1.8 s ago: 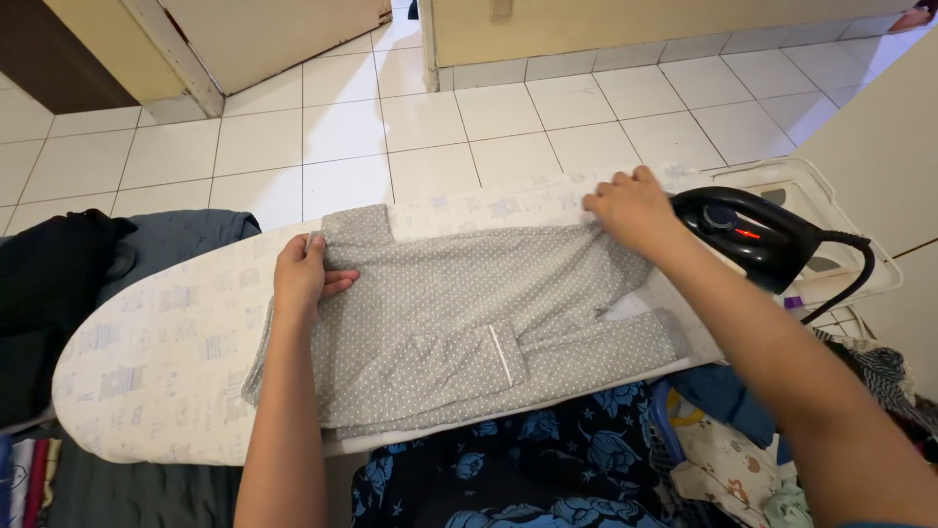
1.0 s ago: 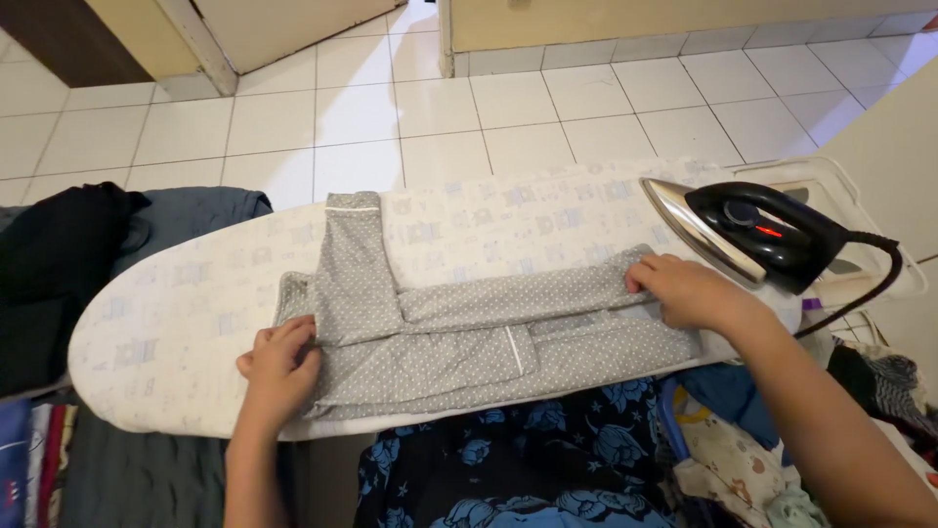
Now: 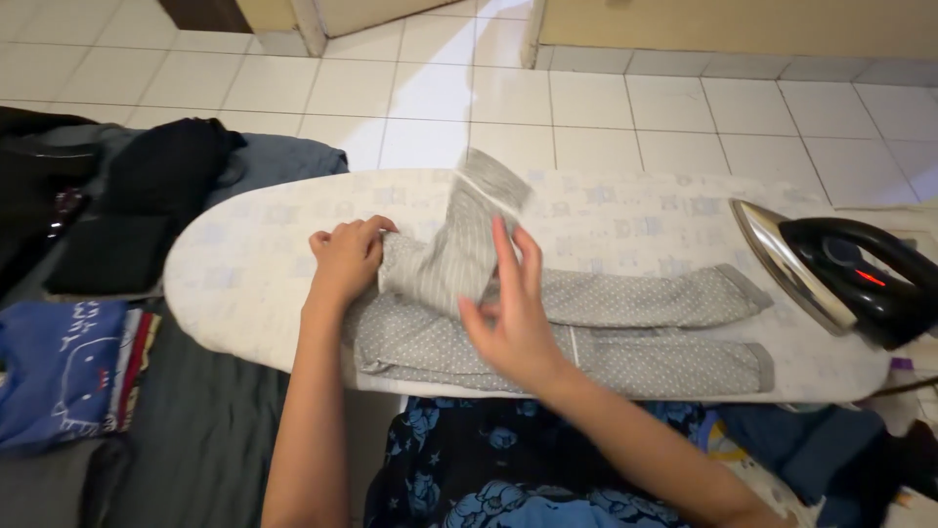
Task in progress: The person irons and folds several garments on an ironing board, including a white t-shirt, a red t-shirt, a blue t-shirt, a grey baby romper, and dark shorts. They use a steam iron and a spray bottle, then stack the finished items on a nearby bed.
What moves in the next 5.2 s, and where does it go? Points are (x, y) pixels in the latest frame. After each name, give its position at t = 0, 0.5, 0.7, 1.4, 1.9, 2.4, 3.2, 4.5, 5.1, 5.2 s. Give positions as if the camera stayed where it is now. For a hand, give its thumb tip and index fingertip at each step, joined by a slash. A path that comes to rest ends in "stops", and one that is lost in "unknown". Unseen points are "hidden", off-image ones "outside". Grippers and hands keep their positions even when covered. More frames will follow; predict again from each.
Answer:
grey polka-dot baby romper: (491, 326) (524, 330) (513, 328) (498, 327) (484, 322) (471, 319) (436, 308) (262, 384) outside outside
left hand: (374, 243)/(389, 235) (455, 277)/(464, 257) (586, 342)/(579, 291) (659, 396)/(644, 341) (641, 442)/(665, 425) (597, 398)/(609, 365) (455, 325)/(471, 298) (164, 428)/(244, 368) outside outside
right hand: (467, 302)/(500, 227) (712, 325)/(743, 300) (709, 316)/(769, 288) (658, 308)/(657, 271) (623, 320)/(616, 296) (590, 343)/(589, 304) (493, 330)/(495, 271) (311, 475)/(215, 516) (288, 433)/(199, 441) (300, 422)/(219, 425)

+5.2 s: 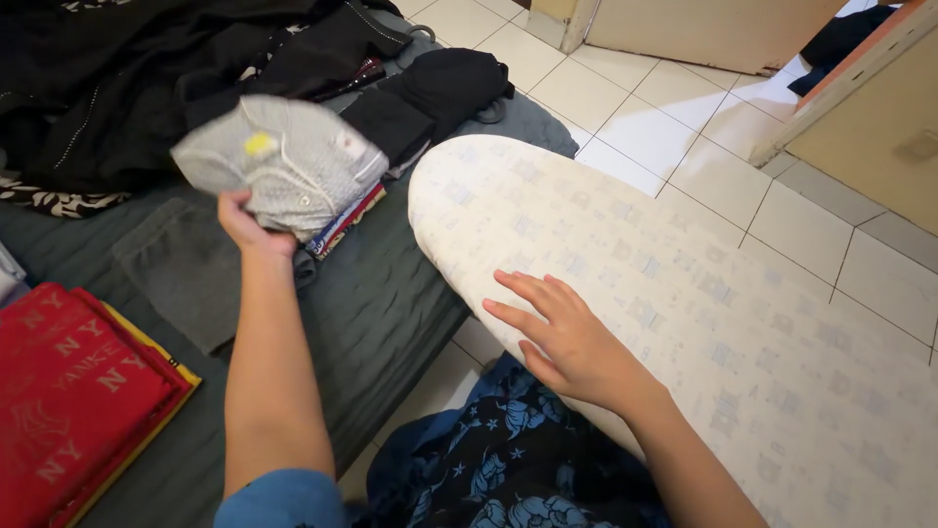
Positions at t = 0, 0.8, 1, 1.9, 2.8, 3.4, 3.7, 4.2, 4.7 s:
grey polka-dot baby romper: (286, 164) (346, 147) (516, 204) (656, 320) (665, 311) (669, 308) (662, 300) (649, 293) (649, 293)
left hand: (241, 186)/(258, 154) (308, 177)/(326, 143) (455, 220)/(480, 196) (601, 283)/(583, 281) (623, 287)/(595, 238) (620, 280)/(597, 240) (595, 279)/(571, 249) (458, 255)/(433, 225) (191, 254)/(176, 283)
right hand: (524, 347)/(485, 307) (572, 306)/(569, 255) (637, 272)/(641, 233) (683, 405)/(694, 390) (665, 373)/(672, 376) (647, 374)/(653, 373) (644, 362)/(642, 356) (602, 360)/(600, 308) (613, 351)/(614, 304)

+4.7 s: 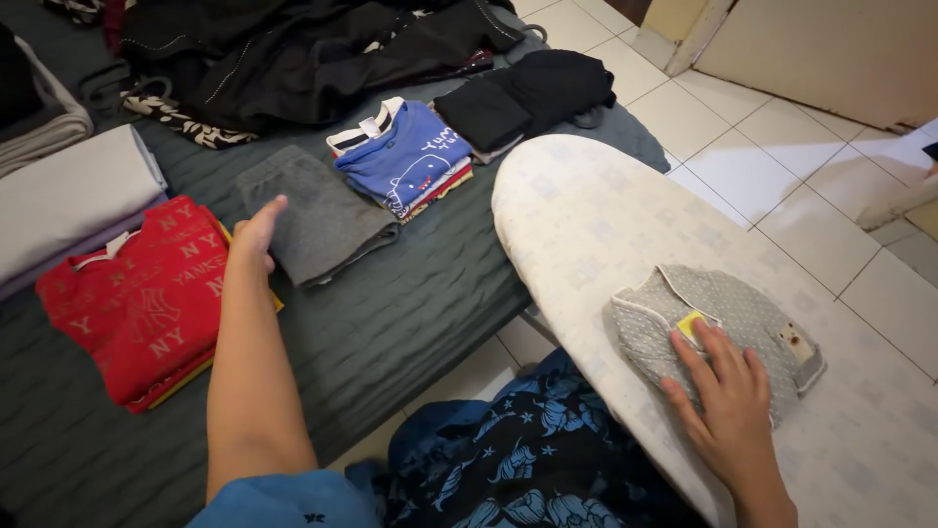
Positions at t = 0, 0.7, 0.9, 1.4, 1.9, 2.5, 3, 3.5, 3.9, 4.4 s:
grey polka-dot baby romper: (714, 337) (714, 337) (714, 337) (718, 358) (668, 316) (301, 239) (304, 242) hidden hidden hidden
dark grey folded shorts: (315, 213) (249, 149) (253, 145) (273, 152) (273, 152) (273, 152) (273, 152) hidden hidden hidden
left hand: (283, 200)/(262, 223) (241, 160)/(263, 152) (254, 167)/(265, 159) (435, 294)/(410, 280) (557, 340)/(642, 372) (262, 251)/(281, 219) (323, 231)/(330, 217) unknown
right hand: (666, 383)/(678, 337) (663, 383)/(676, 334) (662, 386)/(675, 337) (770, 395)/(832, 401) (734, 334)/(718, 311) (588, 340)/(581, 290) (784, 405)/(789, 342) outside outside outside

